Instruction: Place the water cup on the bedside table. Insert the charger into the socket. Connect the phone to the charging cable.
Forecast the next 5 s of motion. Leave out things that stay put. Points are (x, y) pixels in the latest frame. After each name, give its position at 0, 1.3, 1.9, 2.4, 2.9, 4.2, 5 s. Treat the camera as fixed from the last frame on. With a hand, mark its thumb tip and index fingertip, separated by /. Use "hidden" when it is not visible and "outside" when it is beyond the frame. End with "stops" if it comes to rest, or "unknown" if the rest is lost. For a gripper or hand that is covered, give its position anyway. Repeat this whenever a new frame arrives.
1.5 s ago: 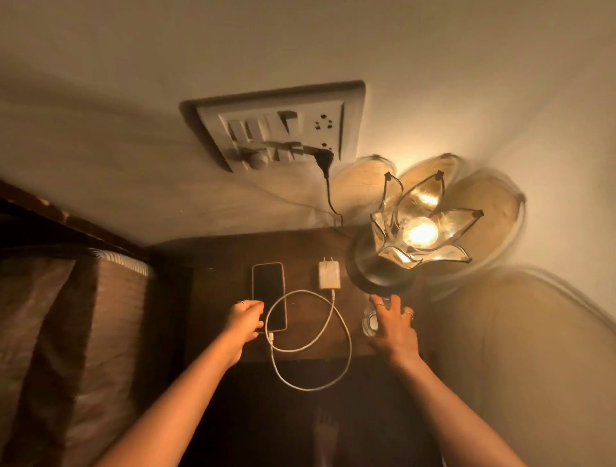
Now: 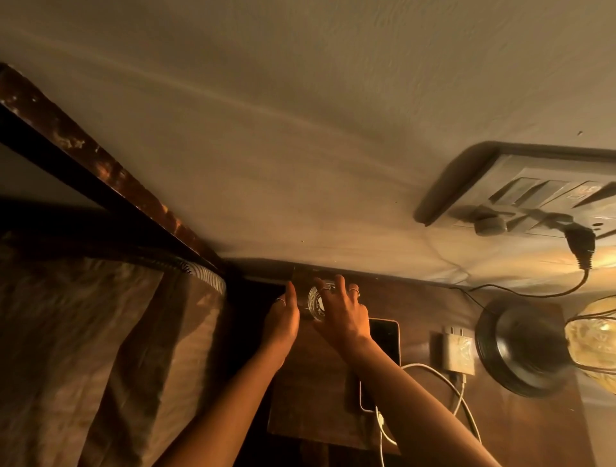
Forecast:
white charger adapter: (458, 352) (459, 347) (583, 352) outside outside outside outside
white charging cable: (445, 383) (445, 383) (527, 425) (574, 409) (563, 398) (546, 371) (614, 362)
left hand: (288, 283)/(293, 291) (428, 334)/(424, 319) (412, 320)/(409, 306) (434, 294)/(428, 282) (429, 299)/(424, 288) (420, 282)/(415, 272) (408, 331)/(400, 314)
right hand: (315, 319)/(316, 276) (452, 365)/(459, 330) (541, 372)/(595, 319) (583, 283)/outside (573, 279)/outside (584, 264)/outside (504, 335)/(503, 341)

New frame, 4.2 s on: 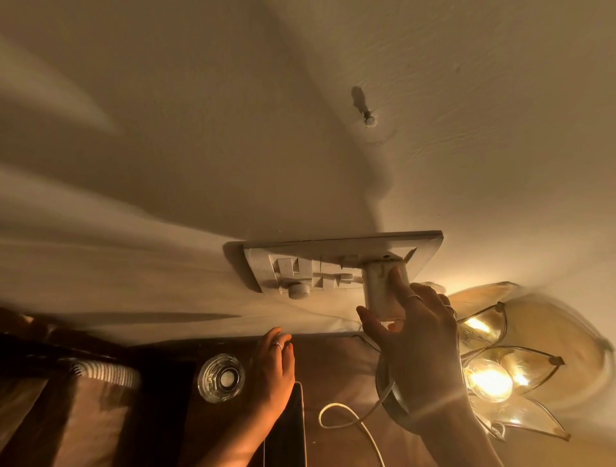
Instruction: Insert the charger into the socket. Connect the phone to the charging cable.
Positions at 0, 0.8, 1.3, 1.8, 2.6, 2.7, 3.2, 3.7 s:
white charging cable: (352, 416) (388, 398) (357, 422) (359, 422) (359, 419) (359, 418) (359, 421) (361, 424)
smartphone in pink case: (286, 432) (286, 432) (286, 432) (285, 436) (291, 409) (289, 415) (285, 428) (285, 429)
left hand: (288, 343)/(288, 334) (288, 394)/(285, 376) (270, 455)/(252, 436) (274, 448)/(278, 454) (280, 428)/(281, 418) (277, 433)/(280, 424) (274, 446)/(269, 435) (263, 429)/(260, 446)
right hand: (360, 313)/(392, 269) (308, 390)/(309, 396) outside outside outside outside outside outside

